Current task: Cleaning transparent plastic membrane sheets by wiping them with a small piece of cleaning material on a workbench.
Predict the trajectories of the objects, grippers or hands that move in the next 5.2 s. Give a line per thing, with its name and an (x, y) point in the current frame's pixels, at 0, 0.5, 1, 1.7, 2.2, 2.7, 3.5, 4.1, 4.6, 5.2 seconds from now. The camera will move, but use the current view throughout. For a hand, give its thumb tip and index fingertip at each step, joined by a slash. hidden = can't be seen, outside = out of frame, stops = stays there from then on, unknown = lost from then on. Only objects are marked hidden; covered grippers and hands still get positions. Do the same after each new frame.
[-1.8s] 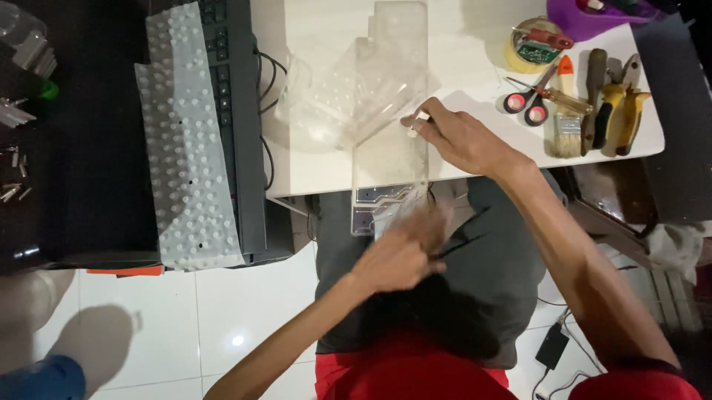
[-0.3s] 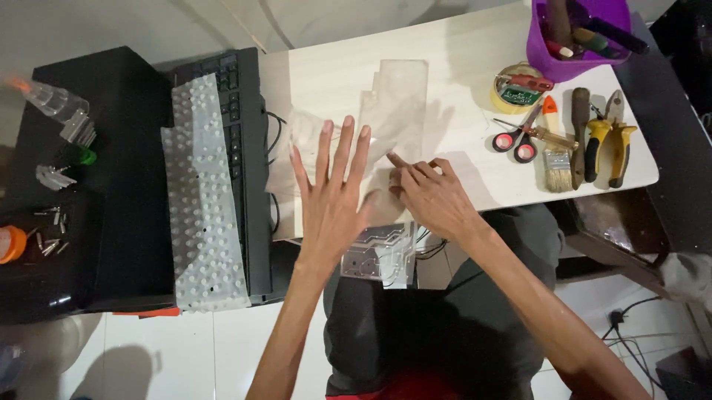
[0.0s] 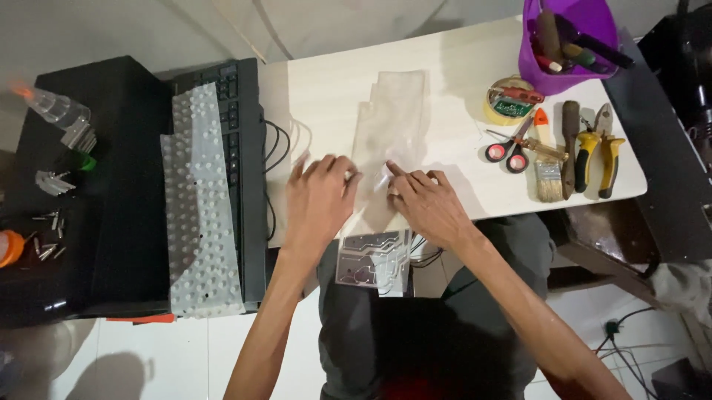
transparent keyboard circuit membrane sheets: (380, 183) (383, 189) (381, 197) (382, 199) (375, 212) (366, 222) stops
small white eraser: hidden hidden hidden hidden (386, 219) (394, 205) (399, 197) (397, 179) (393, 175) (392, 173)
left hand: (362, 179)/(354, 173) (370, 203)/(369, 184) (393, 204)/(388, 178) (400, 131)/(396, 125) (383, 144)/(387, 126) (377, 156)/(384, 142) (378, 156)/(384, 142) stops
right hand: (392, 200)/(401, 194) (405, 181)/(402, 170) (398, 190)/(397, 182) (403, 203)/(400, 187) (384, 226)/(387, 211) (391, 214)/(391, 202) (398, 200)/(396, 192) (395, 187)/(396, 177) (395, 182)/(391, 172) (394, 184)/(389, 173)

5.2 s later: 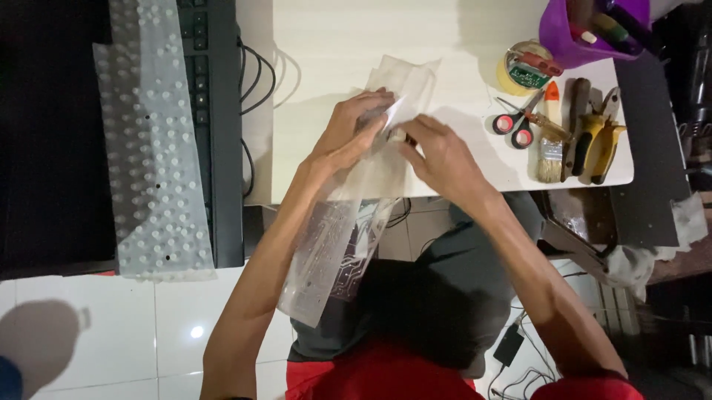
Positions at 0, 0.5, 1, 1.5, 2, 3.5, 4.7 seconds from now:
small white eraser: (397, 136) (395, 147) (393, 153) (396, 165) (392, 167) (399, 176) hidden
right hand: (397, 148)/(392, 134) (393, 158)/(391, 145) (392, 161)/(390, 151) (399, 173)/(393, 162) (395, 172)/(389, 164) (407, 163)/(387, 147) (361, 265)/(358, 257)

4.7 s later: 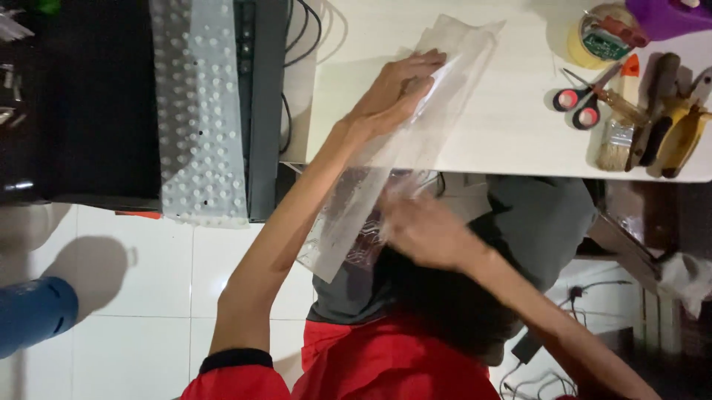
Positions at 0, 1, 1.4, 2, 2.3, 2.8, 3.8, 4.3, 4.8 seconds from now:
transparent keyboard circuit membrane sheets: (400, 147) (400, 155) (396, 155) (393, 157) (392, 156) (391, 167) (401, 152) stops
small white eraser: hidden (451, 117) (445, 150) (447, 141) (456, 104) (456, 120) (472, 99) (476, 98) (465, 107)
left hand: (436, 79)/(447, 59) (433, 77)/(451, 67) (431, 81)/(455, 64) (434, 82)/(451, 72) (438, 88)/(456, 64) (477, 86)/(475, 41) (453, 87)/(444, 91) (455, 85)/(442, 93) (423, 96)/(443, 96)
right hand: (386, 235)/(384, 227) (449, 127)/(450, 112) (442, 154)/(439, 140) (443, 144)/(443, 131) (458, 116)/(463, 102) (456, 127)/(461, 121) (472, 113)/(472, 106) (472, 108)/(477, 107) (464, 117)/(466, 104)

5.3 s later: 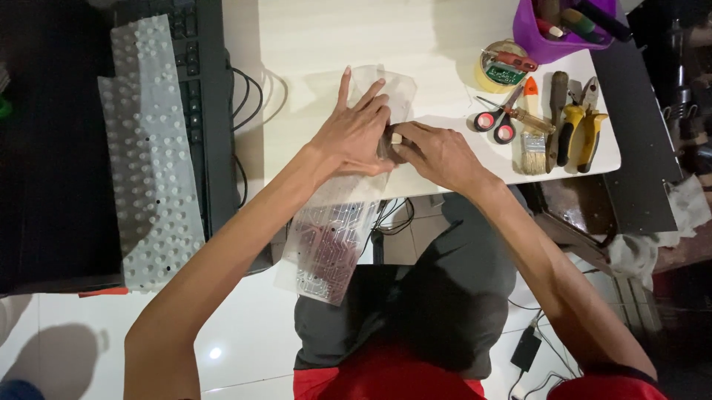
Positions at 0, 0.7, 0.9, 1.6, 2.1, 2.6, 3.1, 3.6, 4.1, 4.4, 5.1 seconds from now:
small white eraser: (396, 139) (397, 139) (394, 142) (391, 148) (390, 146) (390, 143) (392, 138) (390, 140) (394, 154) (386, 187) (398, 180)
left hand: (399, 166)/(378, 124) (370, 157)/(385, 128) (379, 154)/(382, 131) (371, 158)/(367, 142) (370, 160)/(364, 148) (373, 160)/(364, 146) (371, 157)/(360, 153) (368, 158)/(359, 151) (373, 156)/(381, 132) (377, 150)/(391, 123) (374, 150)/(389, 127)
right hand: (402, 146)/(403, 142) (397, 148)/(397, 136) (398, 150)/(395, 143) (400, 155)/(400, 152) (393, 154)/(396, 150) (396, 151)/(396, 146) (398, 148)/(401, 146) (393, 148)/(396, 141) (389, 163)/(394, 156) (386, 189)/(383, 180) (394, 188)/(394, 177)

